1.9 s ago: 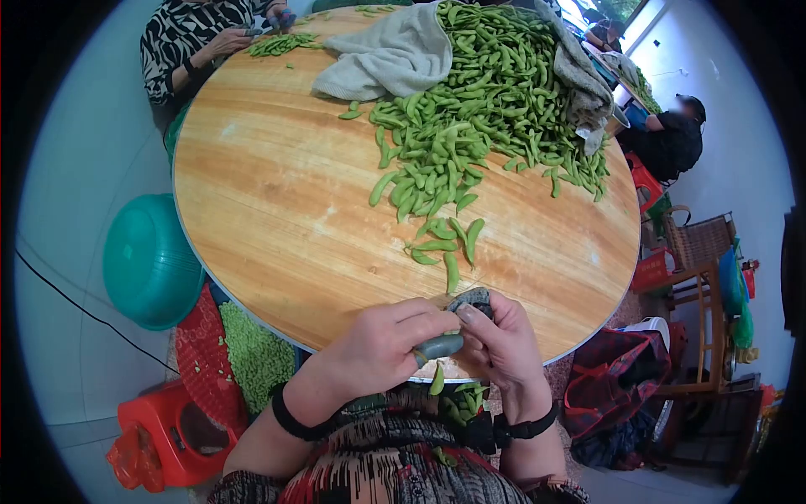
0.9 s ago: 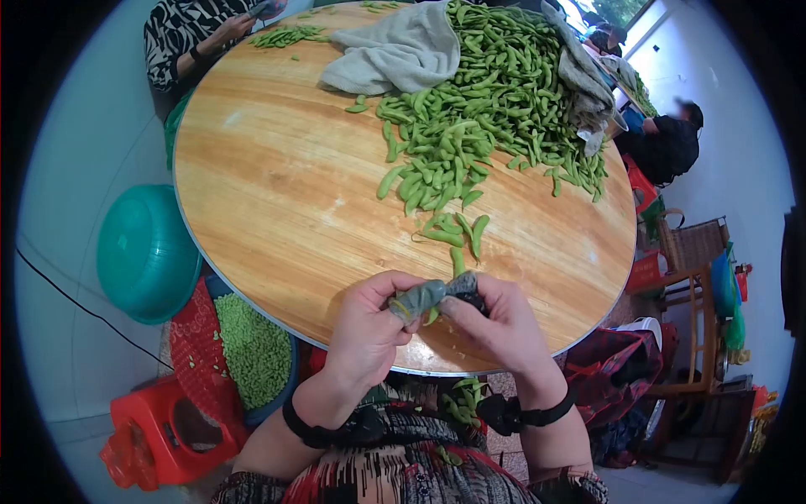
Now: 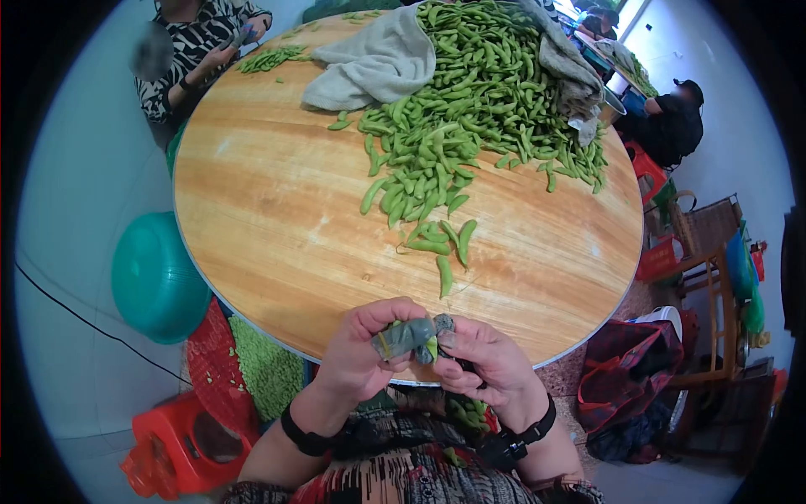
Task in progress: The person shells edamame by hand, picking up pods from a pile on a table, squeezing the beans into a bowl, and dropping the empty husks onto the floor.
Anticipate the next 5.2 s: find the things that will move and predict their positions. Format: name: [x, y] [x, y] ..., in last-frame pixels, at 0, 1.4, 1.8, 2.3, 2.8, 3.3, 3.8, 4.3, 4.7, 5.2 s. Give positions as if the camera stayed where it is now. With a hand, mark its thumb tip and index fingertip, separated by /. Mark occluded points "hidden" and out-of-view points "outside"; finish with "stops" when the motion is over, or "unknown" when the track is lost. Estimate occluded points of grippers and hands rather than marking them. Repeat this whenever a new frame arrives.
black taped shelling blade: [463, 363] [485, 328] [474, 357] [471, 340] [487, 300] [459, 344] [442, 326] [473, 236] [473, 254] [464, 353]
green edamame pod: [445, 275] [448, 310] [435, 333] [428, 313] [428, 297] hidden hidden hidden hidden hidden
left hand: [404, 358]/[419, 321] [434, 337]/[439, 306] [429, 322]/[435, 313] [447, 329]/[452, 318] [426, 317]/[431, 269] [423, 369]/[444, 313] [399, 346]/[411, 320] [239, 361]/[232, 347] [350, 347]/[371, 317] [423, 323]/[433, 303]
right hand: [448, 333]/[435, 342] [461, 333]/[454, 330] [466, 340]/[460, 361] [454, 340]/[455, 362] [462, 297]/[457, 309] [438, 355]/[431, 349] [427, 325]/[420, 342] [463, 239]/[472, 232] [461, 259]/[474, 251] [463, 330]/[450, 353]

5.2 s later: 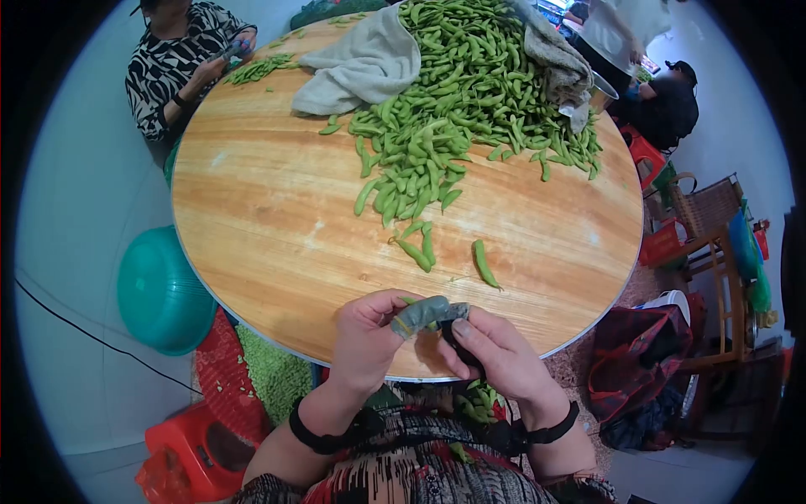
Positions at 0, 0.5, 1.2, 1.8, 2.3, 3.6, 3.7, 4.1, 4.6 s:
black taped shelling blade: [461, 346] [454, 352] hidden hidden [456, 370] [440, 352] [444, 355] [444, 339] [445, 319]
slim green edamame pod: [428, 244] [428, 244] [428, 244] [428, 244] [428, 244] [420, 337] [420, 336] [415, 307] hidden
left hand: [419, 319]/[428, 299] [425, 323]/[432, 308] [425, 333]/[421, 297] [421, 345]/[440, 302] [370, 290]/[370, 280] [405, 318]/[405, 304] [406, 329]/[409, 312] [417, 327]/[421, 294] [396, 331]/[409, 303]
right hand: [458, 324]/[447, 347] [448, 328]/[436, 347] [444, 315]/[440, 323] [436, 329]/[432, 331] [435, 389]/[438, 383] [429, 327]/[425, 347] [431, 327]/[427, 344] [438, 312]/[429, 322] [417, 313]/[424, 311]

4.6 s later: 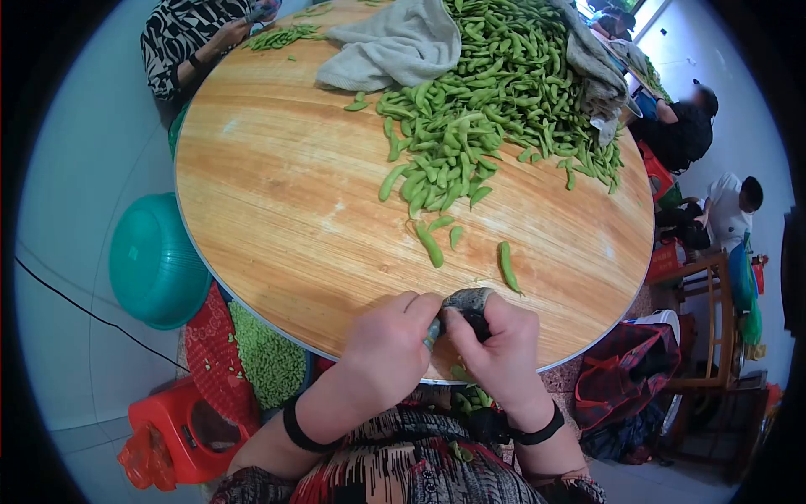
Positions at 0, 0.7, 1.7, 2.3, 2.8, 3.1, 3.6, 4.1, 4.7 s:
black taped shelling blade: [476, 324] hidden [507, 292] stops
left hand: [420, 331]/[438, 303] [246, 359]/[239, 353] [424, 302]/[461, 262] [430, 311]/[456, 268] [456, 352]/[424, 272] [453, 356]/[448, 279] [452, 360]/[452, 290] [448, 362]/[394, 288] [462, 383]/[408, 300]
right hand: [449, 315]/[455, 313] [480, 290]/[495, 268] [444, 359]/[457, 330] [451, 381]/[461, 325] [464, 374]/[449, 357] [453, 378]/[443, 363] [487, 329]/[483, 287] [412, 376]/[409, 348] [418, 379]/[409, 376]

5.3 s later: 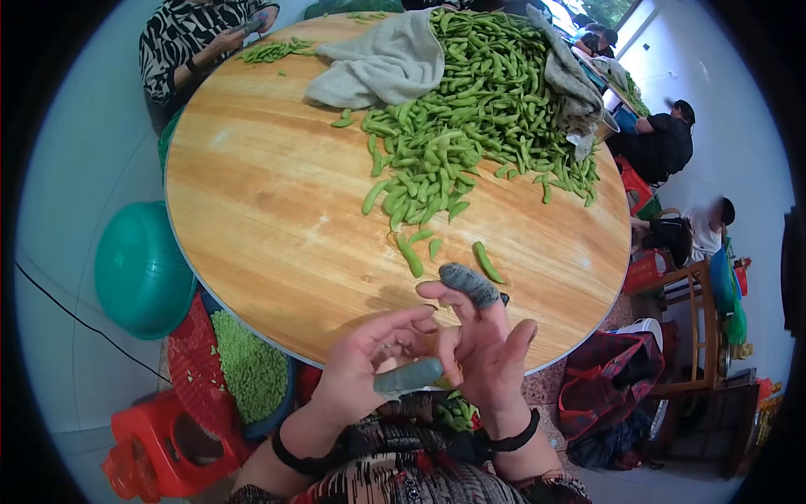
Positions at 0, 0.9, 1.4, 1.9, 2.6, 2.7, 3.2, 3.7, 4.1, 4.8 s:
left hand: [435, 370]/[432, 321] [407, 360]/[402, 330] [379, 343]/[372, 319] [405, 357]/[415, 331] [389, 302]/[410, 289] [382, 297]/[404, 286] [431, 393]/[452, 314] [443, 353]/[431, 286] [460, 280]/[488, 245] [417, 378]/[454, 350]
right hand: [548, 317]/[448, 270] [497, 318]/[445, 273] [449, 359]/[437, 288] [438, 368]/[425, 351] [440, 365]/[428, 338] [442, 353]/[432, 328] [429, 383]/[415, 372] [424, 369]/[415, 333] [483, 318]/[486, 299] [533, 254]/[534, 240]

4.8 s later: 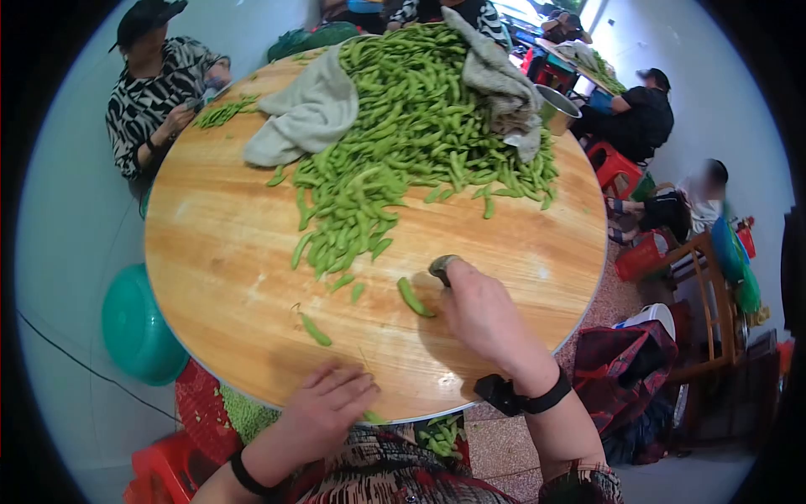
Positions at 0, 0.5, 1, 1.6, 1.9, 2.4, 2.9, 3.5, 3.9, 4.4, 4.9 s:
black taped shelling blade: hidden [381, 362] [362, 398] [350, 356] [384, 336] [366, 338] [349, 402] [364, 389] [364, 351] [362, 354] [349, 359]
long green edamame pod: [412, 299] [412, 299] [412, 299] [412, 299] [412, 299] [345, 326] [336, 368] [354, 358] [336, 328] [352, 349] [330, 336]
left hand: [345, 415]/[373, 390] [335, 391]/[346, 365] [319, 391]/[329, 363] [313, 361]/[318, 353] [266, 348]/[261, 330] [292, 357]/[291, 337] [298, 361]/[309, 348] [321, 358]/[327, 347] [325, 350]/[326, 335] [319, 374]/[331, 374] [304, 356]/[303, 312]
right hand: [442, 288]/[444, 272] [348, 366]/[353, 371] [341, 374]/[338, 387] [334, 355]/[335, 354] [364, 333]/[363, 324] [341, 346]/[351, 334] [332, 379]/[328, 398] [350, 366]/[342, 380] [343, 344]/[344, 347] [330, 359]/[334, 345] [337, 317]/[330, 317]

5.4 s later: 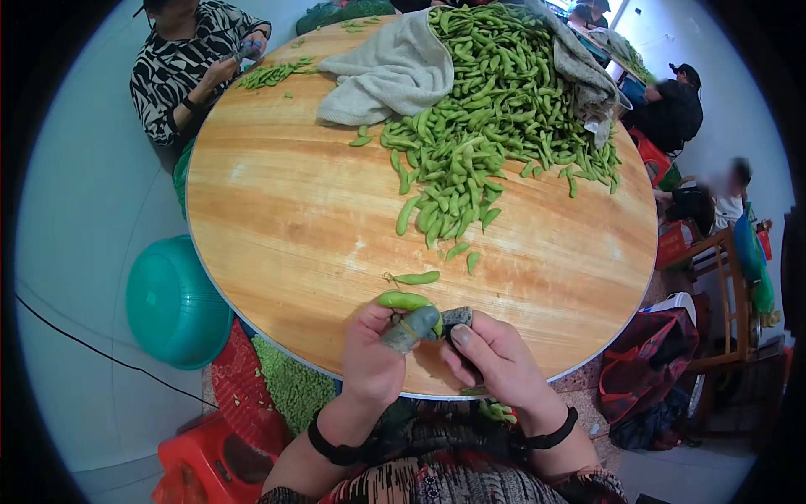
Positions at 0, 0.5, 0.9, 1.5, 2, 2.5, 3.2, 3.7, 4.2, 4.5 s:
black taped shelling blade: [465, 359] [488, 370] [477, 336] [484, 336] [503, 367] [504, 327] [488, 266] [514, 323] [519, 300] [497, 268]
long green edamame pod: [407, 302] [439, 322] [434, 300] hidden hidden hidden hidden hidden hidden hidden
green edamame pod with stringy stem: [417, 277] [417, 277] [417, 277] [440, 326] [464, 338] [459, 316] hidden hidden hidden hidden
left hand: [417, 333]/[415, 303] [450, 352]/[451, 326] [434, 338]/[429, 311] [433, 343]/[436, 311] [470, 344]/[473, 329] [459, 335]/[462, 305] [437, 335]/[448, 323] [469, 366]/[480, 343] [424, 323]/[431, 310] [438, 316]/[440, 285]
right hand: [456, 330]/[447, 349] [470, 332]/[465, 349] [455, 335]/[452, 338] [459, 348]/[460, 337] [490, 345]/[484, 367] [485, 321]/[485, 334] [484, 272]/[487, 256] [494, 334]/[491, 339] [498, 306]/[496, 286] [480, 280]/[490, 278]

